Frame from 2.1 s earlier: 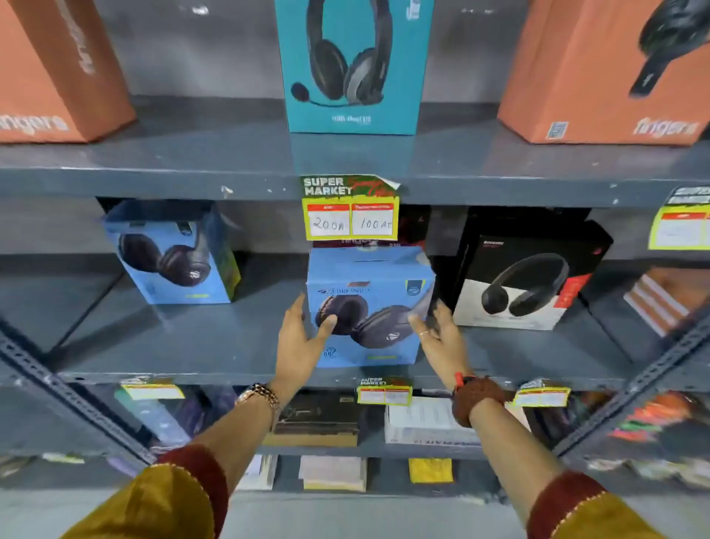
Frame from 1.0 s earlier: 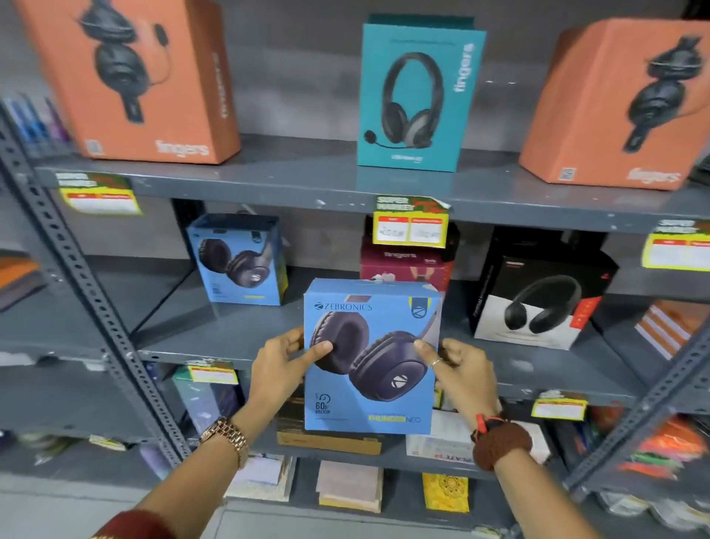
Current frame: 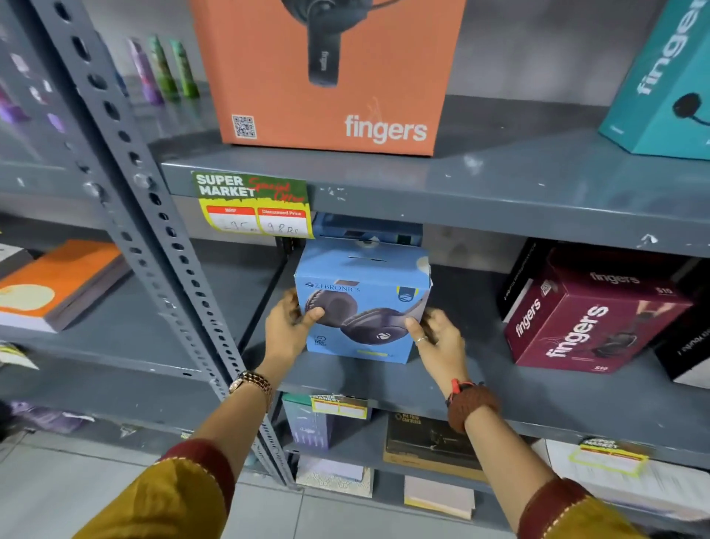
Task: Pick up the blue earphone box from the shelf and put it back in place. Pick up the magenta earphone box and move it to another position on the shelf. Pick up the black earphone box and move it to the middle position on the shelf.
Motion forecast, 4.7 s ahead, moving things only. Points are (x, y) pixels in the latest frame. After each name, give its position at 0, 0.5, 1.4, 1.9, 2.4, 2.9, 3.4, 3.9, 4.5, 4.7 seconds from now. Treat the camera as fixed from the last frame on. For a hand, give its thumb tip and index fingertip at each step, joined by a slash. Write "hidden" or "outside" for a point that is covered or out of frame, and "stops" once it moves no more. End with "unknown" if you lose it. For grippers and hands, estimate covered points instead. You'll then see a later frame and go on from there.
blue Zebronics headphone box: (362, 306) (342, 302) stops
magenta Fingers headset box: (593, 317) (593, 317) (624, 364) (610, 447) (487, 336) (468, 334) stops
black and white Rockerz headphone box: (688, 339) (688, 339) (688, 339) (688, 339) (688, 339) (688, 339) (688, 339) (706, 343) outside outside
left hand: (323, 312)/(311, 294) (419, 362)/(422, 359) (607, 372)/(565, 347) (582, 465)/(545, 413) (458, 381)/(438, 348) (450, 402)/(440, 378) (639, 401)/(642, 380) outside/(702, 323) outside outside
right hand: (406, 323)/(411, 313) (578, 415)/(578, 400) (687, 368)/(682, 350) (690, 470)/(683, 443) (547, 377)/(544, 339) (580, 410)/(582, 370) outside outside outside outside

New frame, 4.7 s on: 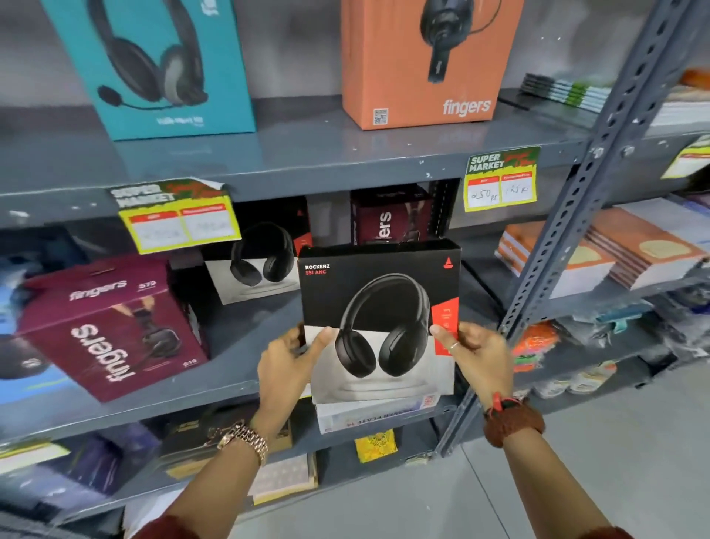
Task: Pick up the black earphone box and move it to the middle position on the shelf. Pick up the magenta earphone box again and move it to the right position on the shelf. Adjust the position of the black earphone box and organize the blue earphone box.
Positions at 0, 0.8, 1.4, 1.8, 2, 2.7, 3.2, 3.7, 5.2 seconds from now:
magenta Fingers headset box: (113, 330) (113, 330) (113, 330) (135, 323) (134, 326) (320, 352) (404, 278) (400, 275) (434, 275)
black and white Rockerz headphone box: (380, 323) (261, 287) (265, 289) (265, 289) (265, 289) (265, 289) (265, 289) (265, 289) (262, 294)
left hand: (331, 325)/(324, 335) (230, 317)/(207, 299) (144, 390)/(131, 370) (27, 353)/(40, 343) (21, 359)/(42, 347) (283, 398)/(288, 373) (391, 282)/(395, 285) (414, 268)/(383, 265) (181, 306)/(195, 309)
right hand: (436, 325)/(442, 338) (308, 292)/(315, 293) (292, 357)/(308, 342) (151, 343)/(187, 304) (149, 340)/(181, 304) (395, 348)/(386, 329) (471, 288)/(466, 265) (468, 293)/(471, 263) (314, 314)/(327, 276)

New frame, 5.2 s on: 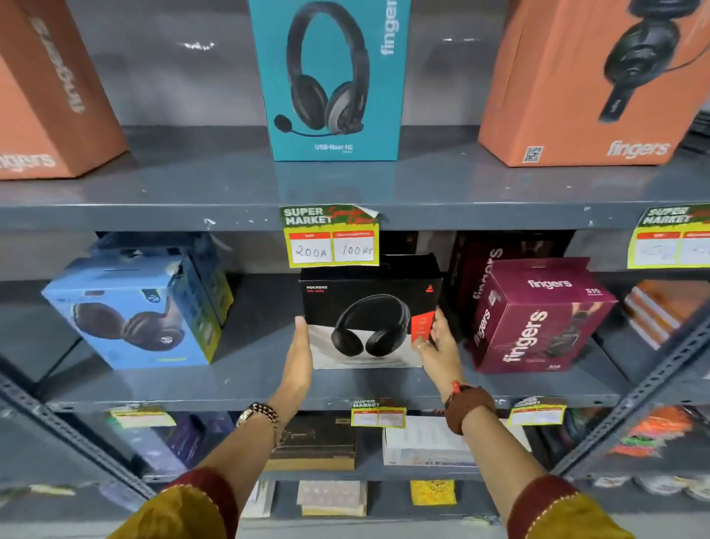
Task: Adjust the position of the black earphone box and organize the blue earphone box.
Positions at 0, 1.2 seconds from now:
blue Zebronics headphone box: (133, 313) (162, 316)
black and white Rockerz headphone box: (371, 317) (354, 318)
left hand: (299, 315)/(303, 318) (36, 314)/(84, 316)
right hand: (417, 346)/(434, 308) (189, 348)/(214, 319)

